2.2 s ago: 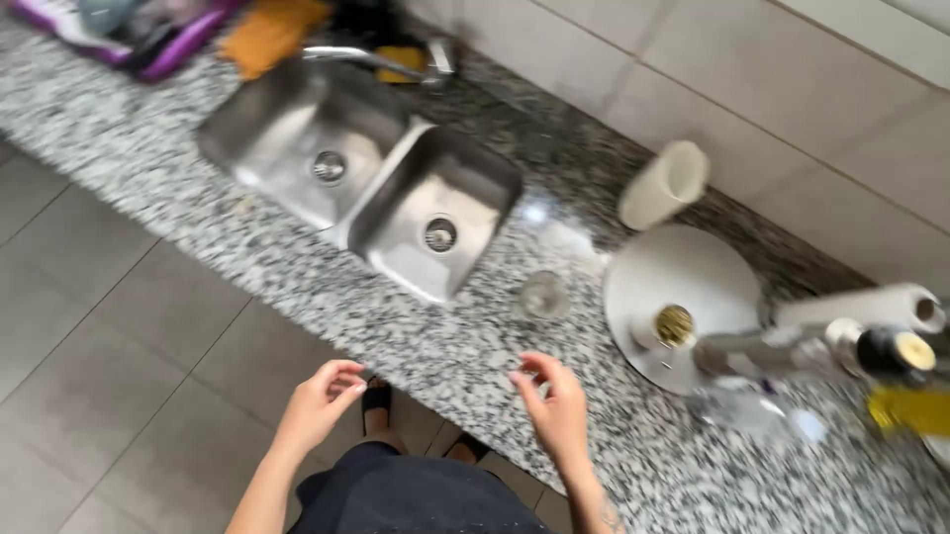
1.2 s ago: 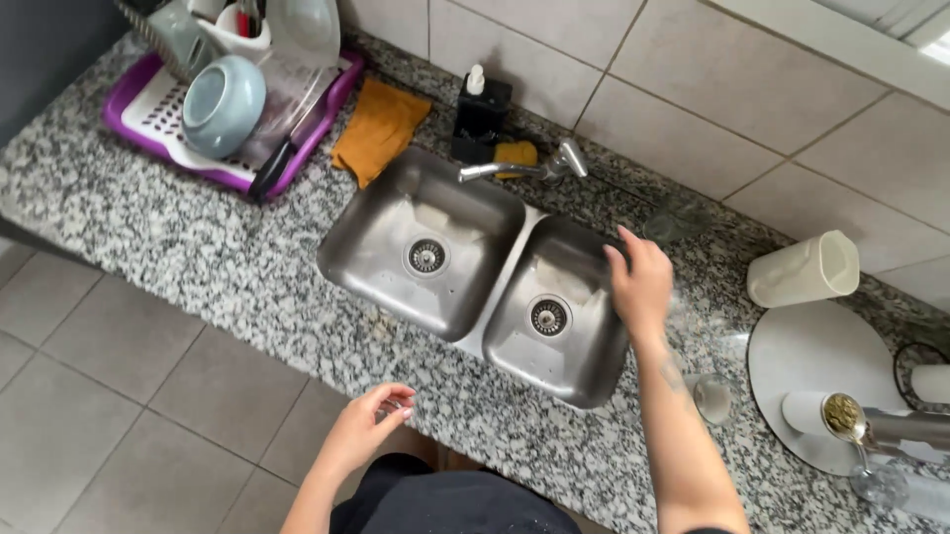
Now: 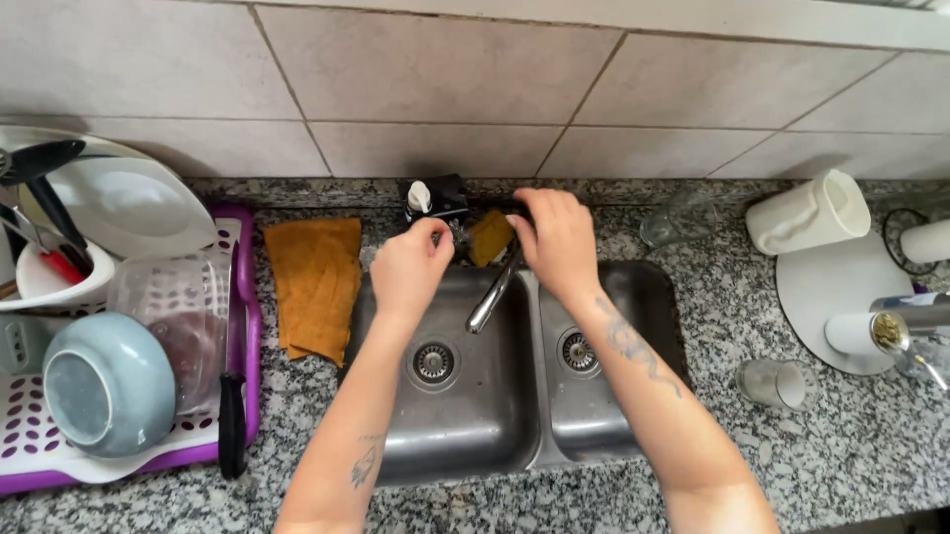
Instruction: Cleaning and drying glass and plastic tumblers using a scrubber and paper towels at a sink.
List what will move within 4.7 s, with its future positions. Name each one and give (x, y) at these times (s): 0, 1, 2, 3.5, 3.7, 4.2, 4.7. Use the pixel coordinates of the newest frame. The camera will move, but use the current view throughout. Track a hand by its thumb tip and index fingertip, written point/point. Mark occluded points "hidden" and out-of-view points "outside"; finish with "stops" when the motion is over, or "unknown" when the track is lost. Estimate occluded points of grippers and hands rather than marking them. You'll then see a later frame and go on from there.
clear glass tumbler with pink label: (772, 383) (772, 383) (772, 383) (772, 383) (772, 383) (772, 383) (800, 402)
steel wool scrubber: (454, 237) (483, 390) (447, 241) (666, 439) (703, 450) (859, 464) (938, 501)
chrome faucet lever: (525, 212) (559, 217) (559, 217) (559, 217) (559, 208) (571, 223) (571, 223)
left hand: (446, 239)/(443, 237) (483, 440)/(484, 422) (395, 221)/(418, 191) (607, 383)/(621, 363) (603, 276)/(620, 218) (789, 418)/(800, 338) (815, 438)/(877, 391)
right hand: (511, 217)/(517, 195) (485, 375)/(482, 369) (456, 230)/(456, 228) (664, 439)/(660, 425) (698, 451)/(694, 437) (847, 452)/(847, 442) (865, 446)/(855, 436)

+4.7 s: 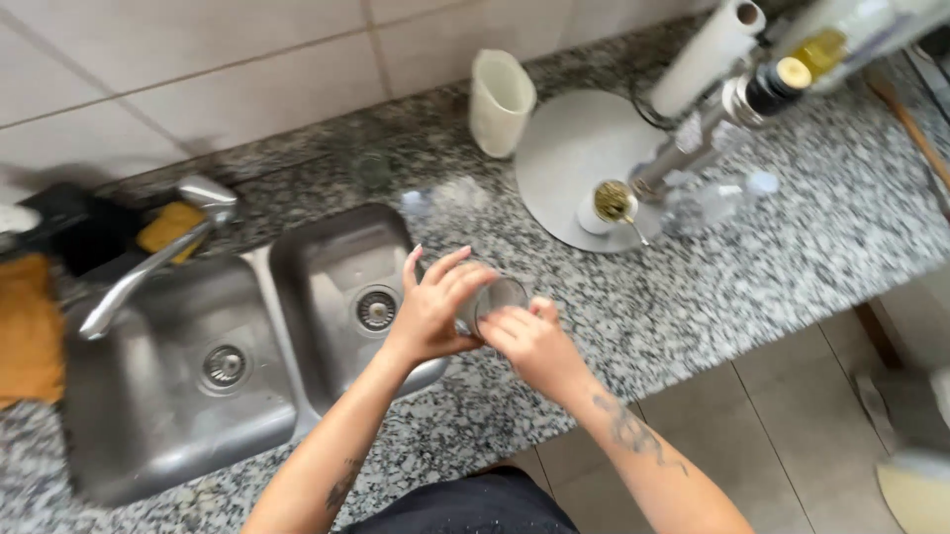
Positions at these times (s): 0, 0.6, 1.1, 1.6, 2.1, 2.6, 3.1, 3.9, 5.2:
clear glass tumbler with pink label: (493, 304) (383, 343) (415, 381) (394, 350) (301, 393) (278, 382) (251, 396) (225, 384) (226, 396)
steel wool scrubber: (508, 374) (412, 440) (415, 451) (418, 460) hidden hidden hidden (267, 478) outside
left hand: (477, 338)/(494, 276) outside/(16, 454) outside outside/(100, 468) (200, 454)/(271, 403) (174, 444)/(263, 371) (132, 476)/(222, 391) (105, 457)/(181, 379) (92, 476)/(185, 392)
right hand: (489, 334)/(481, 328) (372, 451)/(359, 434) (392, 455)/(354, 407) (401, 457)/(382, 426) (271, 512)/(267, 502) (241, 511)/(207, 510) (257, 523)/(204, 523) (221, 501)/(162, 506) outside

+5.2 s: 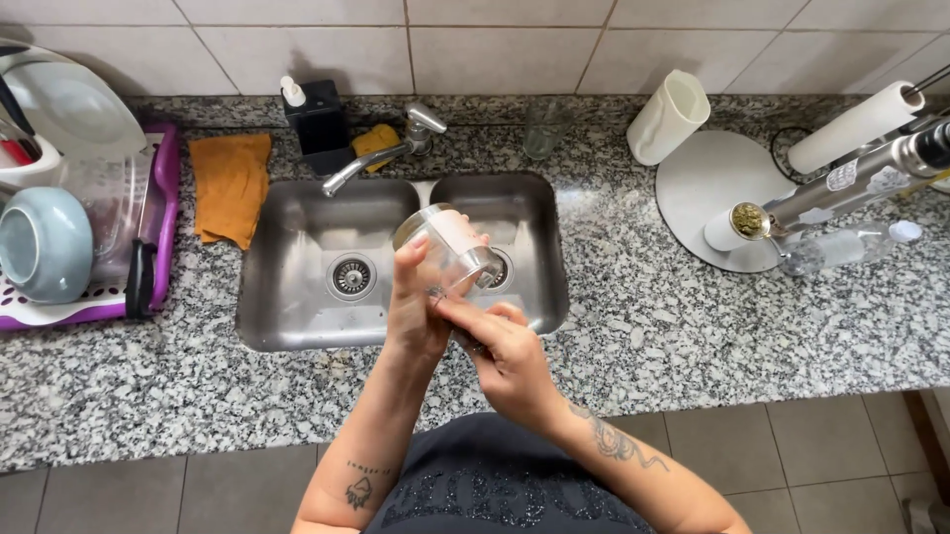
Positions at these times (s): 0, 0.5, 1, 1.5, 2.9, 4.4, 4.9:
clear glass tumbler with pink label: (445, 252) (468, 252) (473, 248) (465, 254) (479, 283) (449, 322) (484, 256)
steel wool scrubber: (457, 326) hidden hidden hidden (491, 347) hidden (497, 331)
left hand: (421, 239)/(459, 219) (455, 240)/(479, 220) (461, 247)/(455, 207) (456, 252)/(441, 214) (413, 318)/(478, 213) (366, 322)/(467, 245) (433, 236)/(463, 212)
right hand: (461, 332)/(437, 306) (493, 296)/(454, 273) (489, 300)/(451, 260) (454, 347)/(418, 265) (452, 367)/(470, 350) (449, 369)/(433, 352) (466, 321)/(458, 298)

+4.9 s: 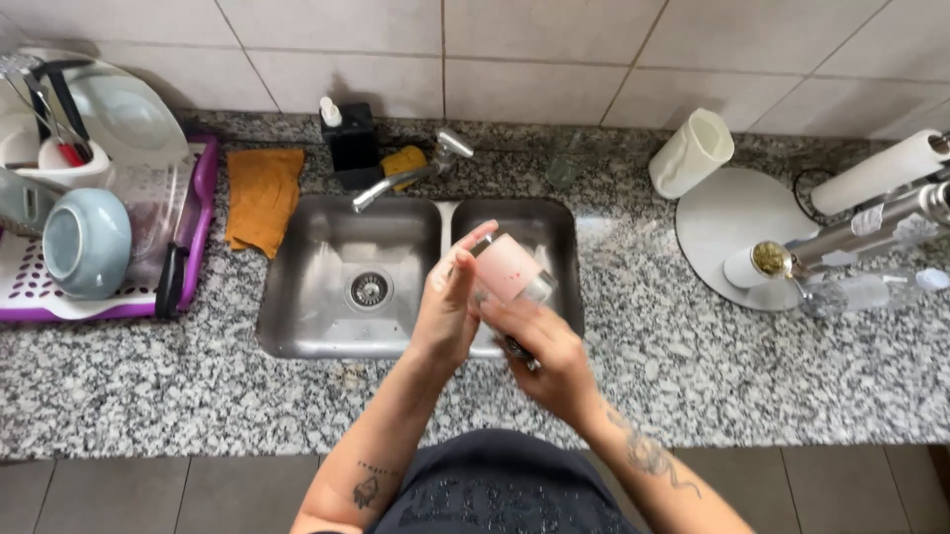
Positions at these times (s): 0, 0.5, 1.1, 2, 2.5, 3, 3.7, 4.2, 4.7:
clear glass tumbler with pink label: (509, 274) (494, 269) (484, 279) (507, 273) (496, 260) (503, 263) (501, 264) (517, 291) (513, 301)
steel wool scrubber: (518, 349) (513, 356) (505, 365) (504, 333) (514, 324) (508, 316) (510, 325) (528, 350) hidden
left hand: (461, 252)/(489, 229) (427, 248)/(483, 217) (407, 272)/(483, 220) (454, 261)/(483, 229) (443, 242)/(464, 214) (452, 255)/(471, 223) (447, 257)/(470, 223) (469, 232)/(521, 262) (490, 242)/(513, 268)
right hand: (488, 337)/(482, 314) (523, 319)/(493, 305) (484, 355)/(468, 329) (468, 338)/(474, 294) (483, 357)/(496, 295) (482, 357)/(495, 300) (478, 356)/(494, 297) (504, 332)/(501, 320) (528, 333)/(505, 327)

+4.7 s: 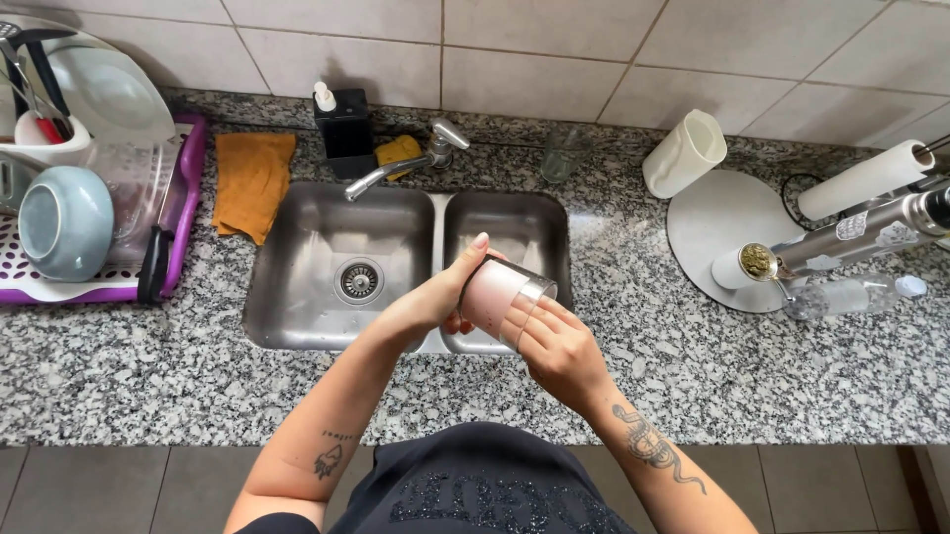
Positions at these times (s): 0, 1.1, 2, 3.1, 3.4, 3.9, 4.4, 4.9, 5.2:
clear glass tumbler with pink label: (506, 300) (522, 285) (502, 229) (489, 232) (488, 243) (495, 253) (493, 262) (497, 269) (521, 247)
steel wool scrubber: hidden (535, 318) (524, 252) (520, 270) (521, 286) (516, 295) (511, 305) (506, 314) (538, 260)
left hand: (485, 240)/(507, 267) (500, 235)/(525, 242) (477, 183)/(498, 192) (458, 192)/(482, 200) (459, 202)/(481, 207) (473, 204)/(496, 216) (474, 215)/(498, 228) (483, 222)/(501, 230) (488, 239)/(511, 194)
right hand: (520, 331)/(497, 325) (549, 326)/(525, 299) (537, 267)/(512, 228) (519, 273)/(498, 229) (523, 294)/(494, 272) (526, 285)/(491, 268) (512, 286)/(491, 275) (510, 316)/(481, 299) (559, 239)/(530, 228)

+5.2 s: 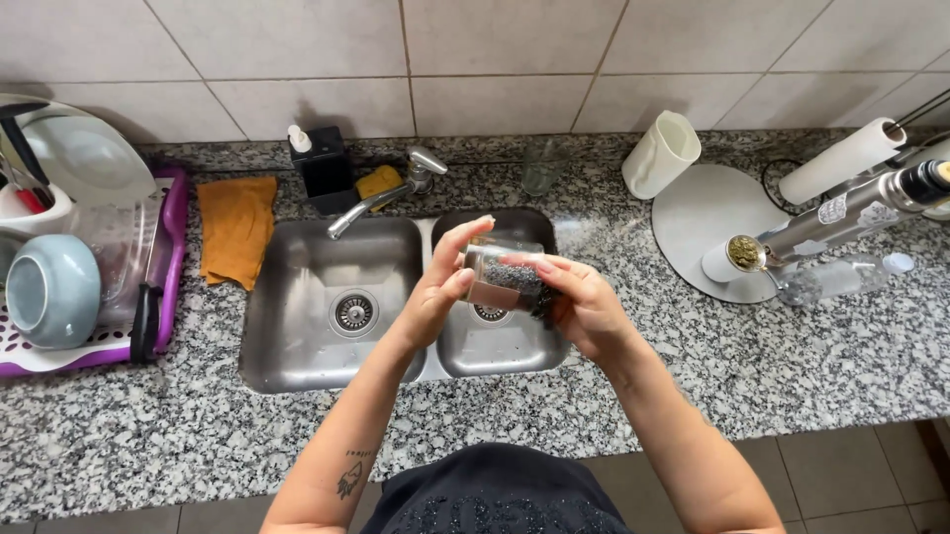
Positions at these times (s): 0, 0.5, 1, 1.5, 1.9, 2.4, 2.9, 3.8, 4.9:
clear glass tumbler with pink label: (503, 274) (490, 287) (504, 284) (500, 283) (504, 289) (501, 290) (498, 301) (515, 306) (486, 311)
steel wool scrubber: (522, 285) (528, 316) (513, 306) (507, 312) (512, 304) (511, 303) (562, 257) (510, 266) (604, 240)
left hand: (469, 271)/(488, 223) (458, 235)/(490, 260) (490, 262)/(496, 253) (479, 264)/(492, 246) (484, 267)/(499, 252) (481, 281)/(492, 257) (460, 262)/(488, 264) (479, 268)/(515, 291) (431, 267)/(482, 260)
right hand: (540, 262)/(511, 253) (511, 318)/(494, 303) (529, 280)/(498, 280) (518, 317)/(499, 295) (530, 293)/(497, 280) (530, 292)/(506, 279) (571, 264)/(562, 244) (511, 266)/(511, 252) (604, 239)/(622, 218)

